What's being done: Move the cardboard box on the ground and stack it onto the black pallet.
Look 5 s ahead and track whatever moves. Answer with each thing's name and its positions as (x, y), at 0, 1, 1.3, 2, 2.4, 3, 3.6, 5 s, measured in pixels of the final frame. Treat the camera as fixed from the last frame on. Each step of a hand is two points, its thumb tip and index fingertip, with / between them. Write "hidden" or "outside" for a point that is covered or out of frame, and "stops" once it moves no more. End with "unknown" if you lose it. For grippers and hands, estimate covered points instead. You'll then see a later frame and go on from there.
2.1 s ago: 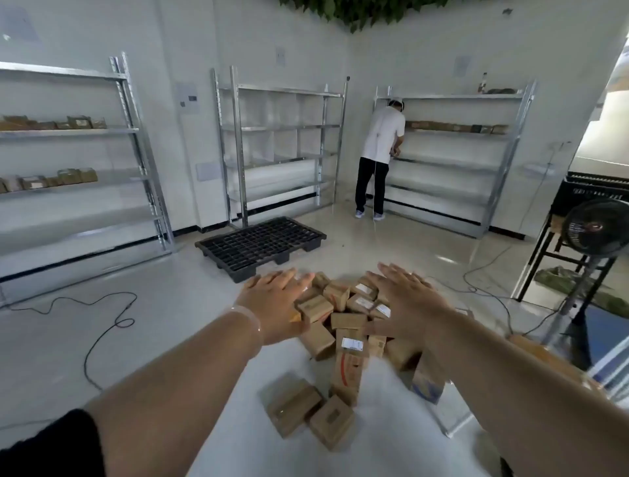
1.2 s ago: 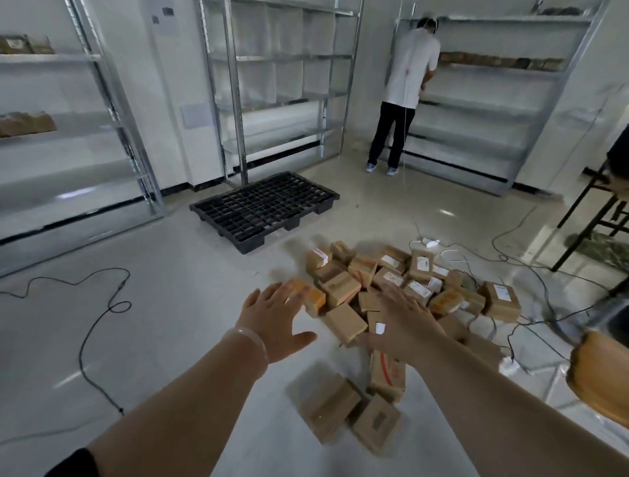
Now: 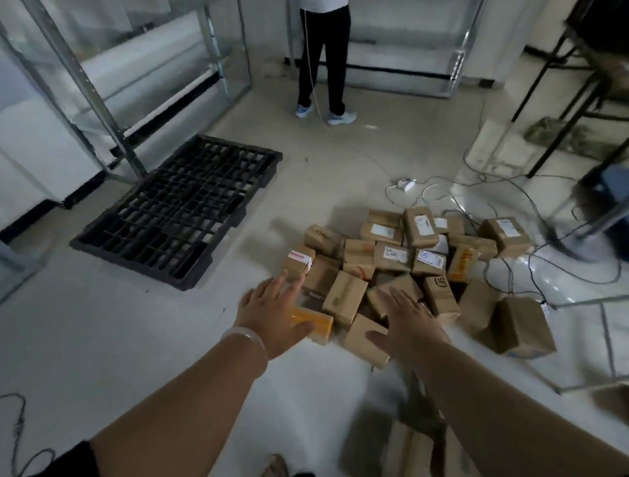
cardboard box with green-printed tape and barcode: (345, 296) (345, 296) (345, 296) (346, 293) (352, 275) (321, 185) (178, 167) (66, 157)
left hand: (313, 317)/(300, 269) (334, 266)/(333, 248) (333, 287)/(336, 271) (340, 302)/(341, 279) (343, 285)/(346, 260) (316, 206)/(310, 169) (175, 185)/(158, 149) (76, 161)/(43, 152)
right hand: (363, 328)/(378, 282) (352, 288)/(365, 272) (344, 297)/(359, 283) (340, 302)/(360, 286) (346, 284)/(368, 267) (321, 199)/(332, 165) (178, 177)/(183, 146) (65, 154)/(52, 136)

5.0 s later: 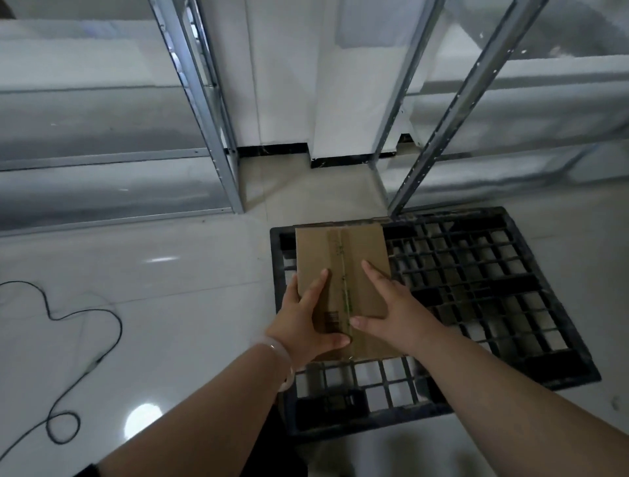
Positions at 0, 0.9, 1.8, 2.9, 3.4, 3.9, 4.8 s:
cardboard box with green-printed tape and barcode: (344, 291) (310, 260) (304, 252) (291, 249) stops
left hand: (347, 340)/(324, 267) (309, 275)/(296, 241) (302, 266)/(291, 236) (366, 284)/(375, 247) (443, 394)/(480, 360) outside outside
right hand: (346, 320)/(364, 257) (307, 264)/(314, 236) (303, 256)/(309, 231) (361, 285)/(387, 259) (431, 399)/(484, 386) outside outside

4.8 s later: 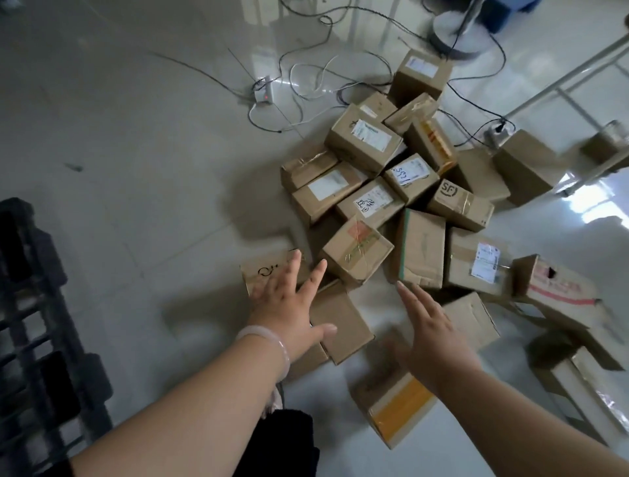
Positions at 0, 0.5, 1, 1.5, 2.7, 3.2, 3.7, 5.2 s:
cardboard box with red patch and green-printed tape: (356, 250) (356, 250) (362, 249) (365, 229) outside outside outside outside
left hand: (335, 321)/(322, 255) (336, 261)/(340, 228) (353, 251)/(352, 222) (355, 230)/(347, 197) outside outside outside outside
right hand: (379, 335)/(402, 277) (359, 267)/(382, 239) (353, 260)/(379, 237) (363, 237)/(387, 209) outside outside outside outside

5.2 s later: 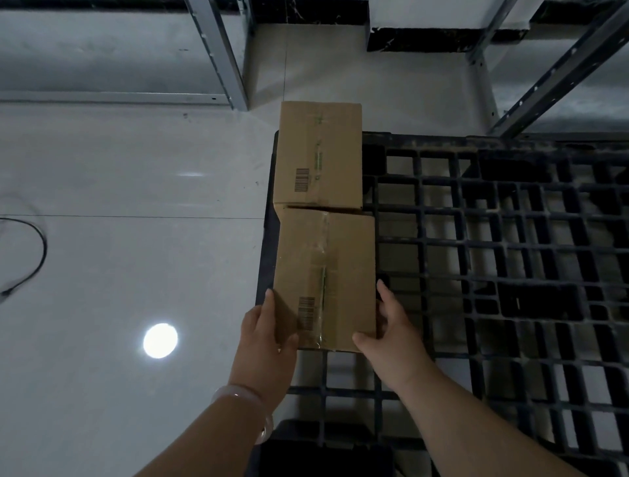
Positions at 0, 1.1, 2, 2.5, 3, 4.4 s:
cardboard box with red patch and green-printed tape: (325, 279) (322, 265) (320, 264) (305, 250) stops
left hand: (290, 334)/(264, 286) (309, 322)/(279, 263) (314, 328)/(288, 262) (374, 393)/(397, 307) outside unknown
right hand: (352, 337)/(375, 281) (330, 321)/(361, 255) (325, 333)/(360, 259) (392, 440)/(447, 347) outside unknown

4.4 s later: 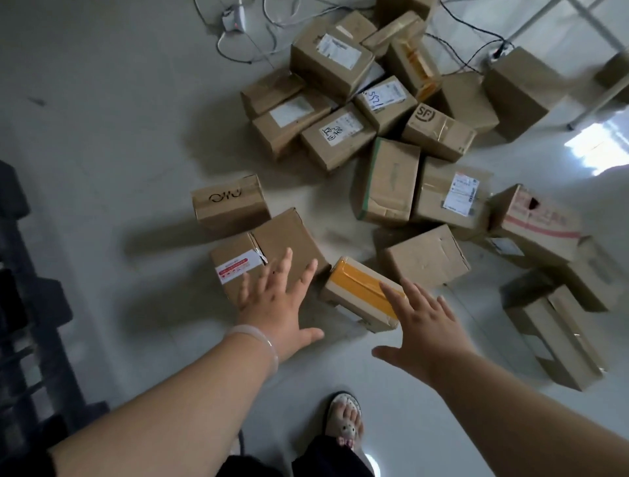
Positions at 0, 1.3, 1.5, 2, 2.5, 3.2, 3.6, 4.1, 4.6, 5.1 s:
printed cardboard box with orange tape: (362, 293) (369, 298) (353, 288) (273, 246) (59, 279) outside outside outside outside outside
left hand: (325, 323)/(311, 256) (342, 333)/(332, 278) (334, 309)/(309, 241) (263, 278)/(210, 189) (50, 329)/outside outside outside outside outside outside
right hand: (366, 343)/(383, 272) (377, 315)/(400, 276) (364, 306)/(391, 266) (278, 271)/(333, 209) (79, 287)/(100, 202) outside outside outside outside outside

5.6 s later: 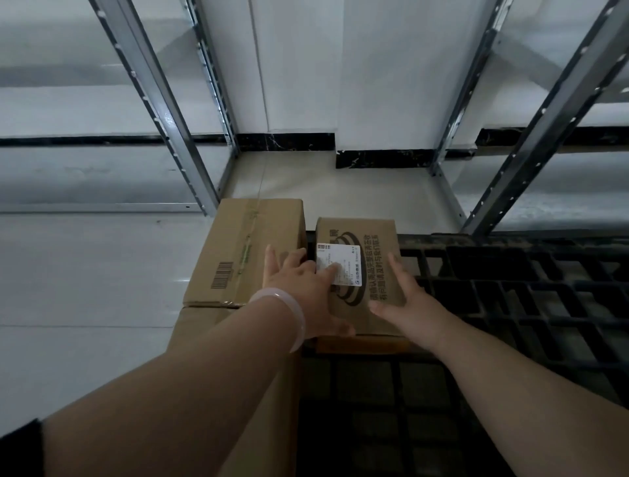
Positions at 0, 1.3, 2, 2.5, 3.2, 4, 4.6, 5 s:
printed cardboard box with orange tape: (359, 281) (345, 271) (324, 274) stops
left hand: (357, 324)/(338, 259) (310, 295)/(298, 247) outside unknown
right hand: (364, 301)/(390, 246) (335, 321)/(360, 254) unknown

